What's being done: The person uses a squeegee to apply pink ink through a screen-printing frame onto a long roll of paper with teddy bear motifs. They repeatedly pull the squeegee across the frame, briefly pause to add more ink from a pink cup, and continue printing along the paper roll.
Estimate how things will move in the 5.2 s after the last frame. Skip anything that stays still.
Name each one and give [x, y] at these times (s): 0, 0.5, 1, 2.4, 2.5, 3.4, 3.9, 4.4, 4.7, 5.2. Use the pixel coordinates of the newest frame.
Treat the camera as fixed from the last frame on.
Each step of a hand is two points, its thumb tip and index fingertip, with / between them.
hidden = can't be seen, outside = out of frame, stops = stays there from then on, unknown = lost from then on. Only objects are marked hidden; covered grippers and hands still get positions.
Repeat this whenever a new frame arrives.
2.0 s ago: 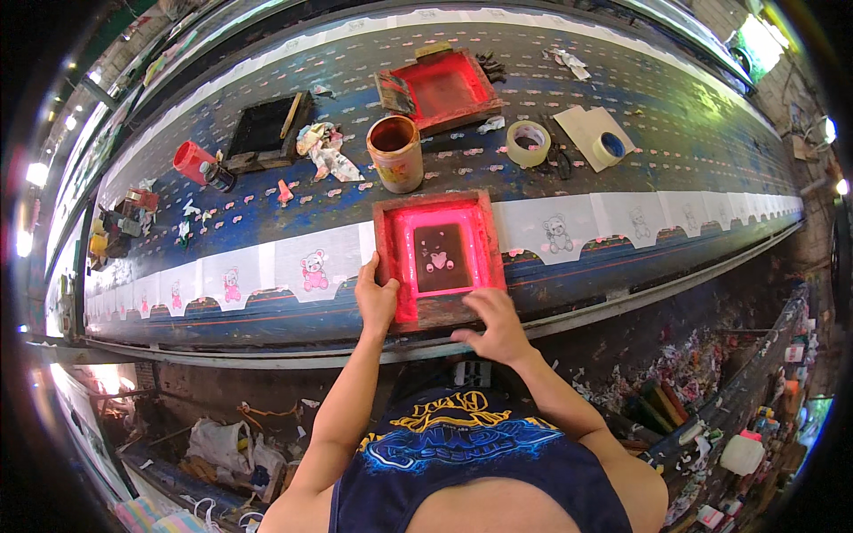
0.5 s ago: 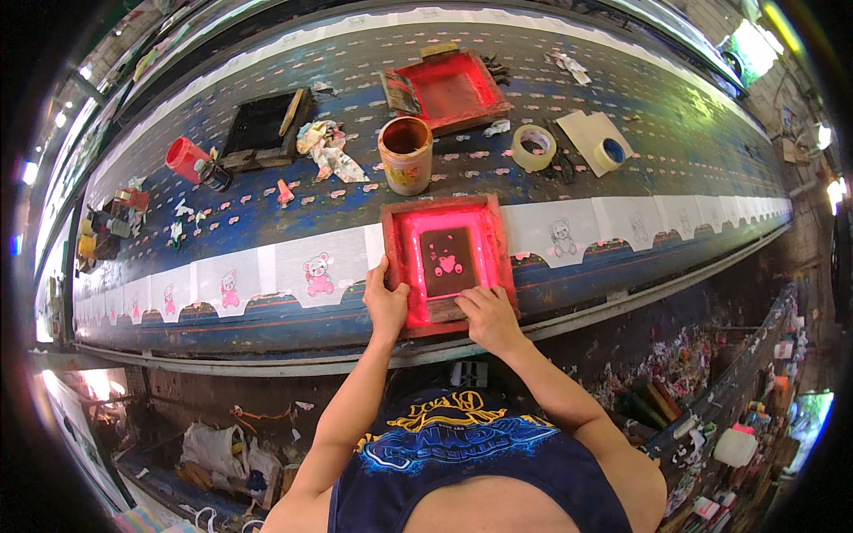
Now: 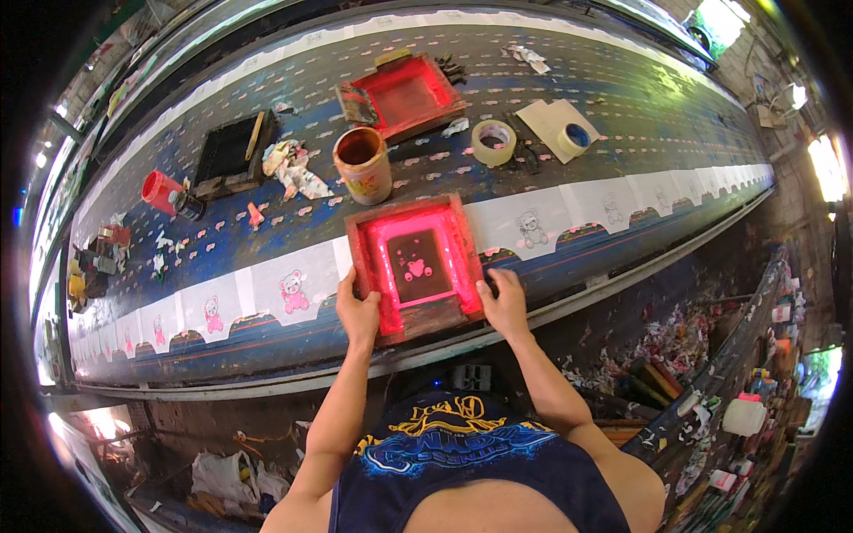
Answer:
wooden screen-printing frame with pink ink and bear stencil: [417, 266] [513, 237] [539, 234] [535, 236] [537, 236] [535, 235] [548, 229] [613, 214] [617, 213] [624, 211]
small wooden squeegee with pink ink: [431, 316] [431, 316] [431, 316] [507, 217] [505, 208] [602, 260] stops
left hand: [373, 293]/[353, 268] [460, 270]/[439, 244] [483, 265]/[463, 241] [480, 266]/[462, 241] [481, 266]/[462, 240] [485, 262]/[464, 238] [496, 257]/[477, 230] [565, 238]/[550, 215] stops
right hand: [477, 283]/[488, 271] [554, 260]/[559, 249] [571, 260]/[574, 249] [529, 219]/[526, 210] [525, 209]/[523, 200] [560, 278]/[563, 255] [579, 246]/[581, 241] [632, 231]/[632, 226] [633, 234]/[631, 228] [637, 242]/[639, 226]

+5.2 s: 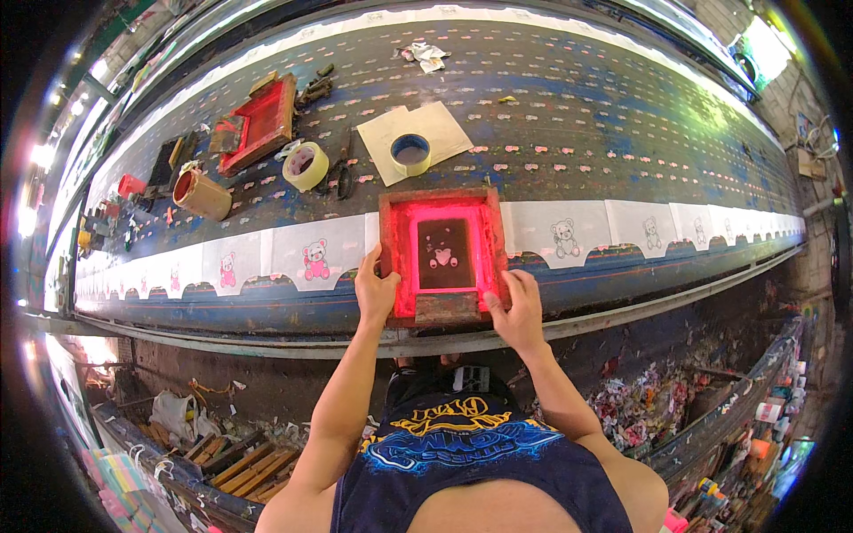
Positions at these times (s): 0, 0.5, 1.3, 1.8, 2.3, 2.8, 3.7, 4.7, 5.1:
small wooden squeegee with pink ink: [445, 308] [444, 296] [443, 214] [447, 300] [444, 306] [482, 221] [483, 239] stops
left hand: [394, 273]/[378, 245] [394, 272]/[380, 244] [398, 274]/[382, 245] [399, 273]/[382, 244] [396, 268]/[379, 240] [395, 267]/[378, 239] [366, 345]/[343, 319] [271, 498]/[261, 490] [253, 506]/[250, 506]
right hand: [482, 299]/[500, 276] [461, 305]/[452, 290] [453, 222]/[452, 211] [465, 308]/[457, 295] [460, 316]/[455, 302] [481, 233]/[494, 237] [385, 320]/[379, 297] [264, 481]/[247, 477] [231, 476]/[220, 475]

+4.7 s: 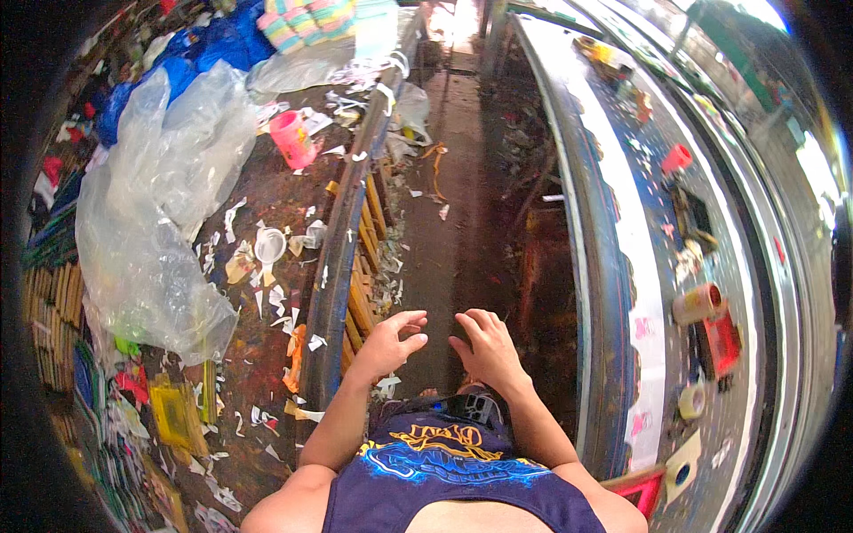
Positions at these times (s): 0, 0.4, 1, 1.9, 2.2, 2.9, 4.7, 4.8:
pink plastic ink cup with pale rim: [292, 140] [292, 140] [292, 140] [316, 135] [391, 140] [529, 377] outside outside
left hand: [425, 339]/[423, 313] [385, 277]/[377, 262] [321, 193]/[294, 194] [338, 147]/[304, 141] [411, 169]/[377, 137] [486, 405]/[537, 351] [587, 490]/[600, 482] [586, 488]/[600, 480]
right hand: [454, 341]/[459, 316] [435, 263]/[433, 242] [402, 195]/[396, 179] [407, 175]/[405, 161] [428, 172]/[440, 143] [481, 402]/[562, 367] outside outside

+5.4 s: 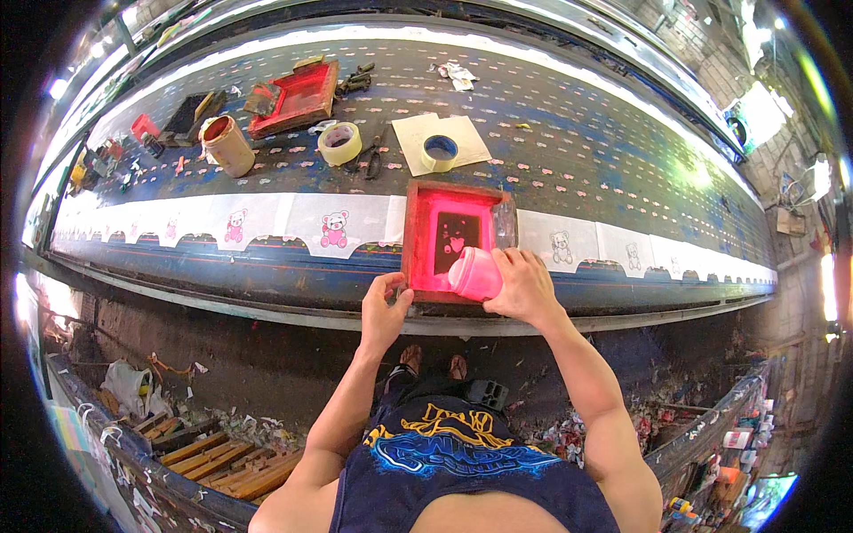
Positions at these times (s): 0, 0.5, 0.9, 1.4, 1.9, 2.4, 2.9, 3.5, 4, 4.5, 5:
pink plastic ink cup with pale rim: [480, 274] [513, 274] [520, 274] [516, 271] [517, 270] [537, 271] [551, 283] [319, 407] [218, 489] [156, 459] [131, 464]
left hand: [409, 291]/[400, 276] [420, 291]/[412, 275] [447, 283]/[461, 245] [466, 285]/[481, 254] [464, 292]/[498, 260] [498, 304]/[514, 260] [494, 312]/[524, 284] [327, 446]/[311, 417] [260, 525]/[226, 525] [210, 492]/[200, 514] [189, 491]/[186, 517]
right hand: [492, 302]/[497, 253] [517, 303]/[530, 256] [513, 307]/[535, 255] [507, 303]/[534, 255] [504, 302]/[537, 257] [516, 299]/[547, 257] [528, 311]/[554, 260] [347, 406]/[316, 354] [250, 483]/[206, 450] [185, 456]/[151, 433] [158, 462]/[132, 446]

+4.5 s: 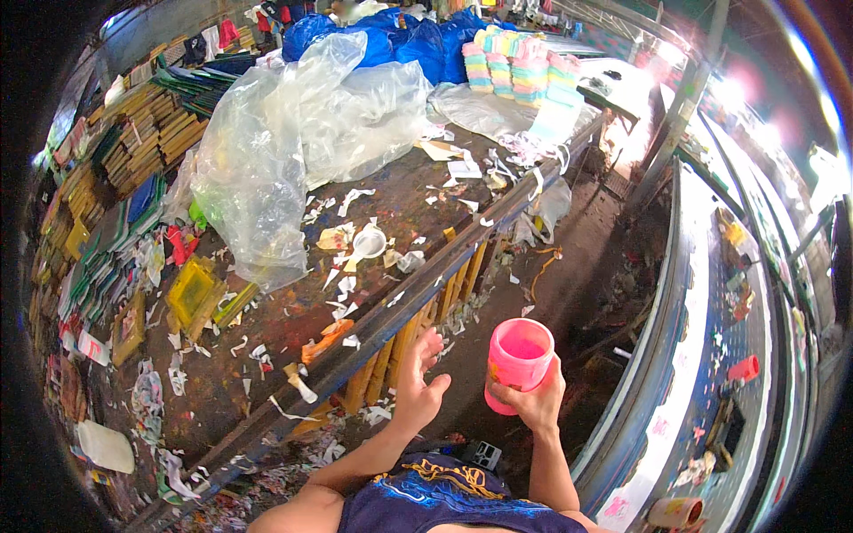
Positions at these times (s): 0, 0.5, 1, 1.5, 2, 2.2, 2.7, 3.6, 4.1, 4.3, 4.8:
pink plastic ink cup with pale rim: [518, 361] [527, 281] [454, 196] [411, 197] stops
left hand: [447, 378]/[432, 331] [459, 325]/[437, 283] [410, 250]/[381, 226] [383, 243]/[354, 227] [415, 218]/[390, 195] [430, 214]/[408, 188] [505, 259]/[504, 237] [603, 367]/[614, 337] [535, 386]/[557, 362] [544, 379]/[568, 348] [561, 451]/[579, 462]
right hand: [496, 382]/[538, 344] [507, 312]/[536, 274] [444, 225]/[465, 200] [400, 229]/[421, 199] [454, 202]/[466, 179] [469, 182]/[478, 162] [536, 229]/[526, 230] [652, 336]/[634, 310] [594, 367]/[580, 345] [583, 380]/[583, 362] [559, 492]/[588, 485]

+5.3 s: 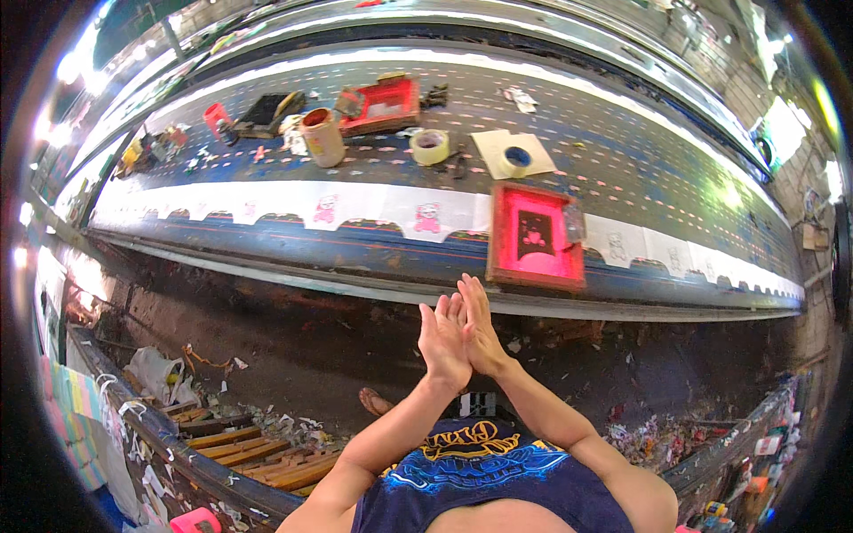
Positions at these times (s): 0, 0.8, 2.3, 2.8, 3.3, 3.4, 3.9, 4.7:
wooden screen-printing frame with pink ink and bear stencil: [536, 237] [536, 237] [526, 243] [570, 237] [602, 252] stops
small wooden squeegee with pink ink: [573, 223] [572, 224] [505, 339] [505, 339] [505, 339] [505, 339] [505, 339] [614, 282]
left hand: [416, 307]/[450, 291] [453, 271]/[465, 292] [486, 257]/[476, 232] [531, 252]/[522, 225] [565, 268]/[552, 245] stops
right hand: [461, 329]/[462, 280] [572, 246]/[580, 244] [567, 272]/[571, 271] [609, 268]/[610, 262] [635, 277]/[636, 271] [636, 278]/[636, 273] [636, 284]/[636, 279] [623, 295]/[621, 281]

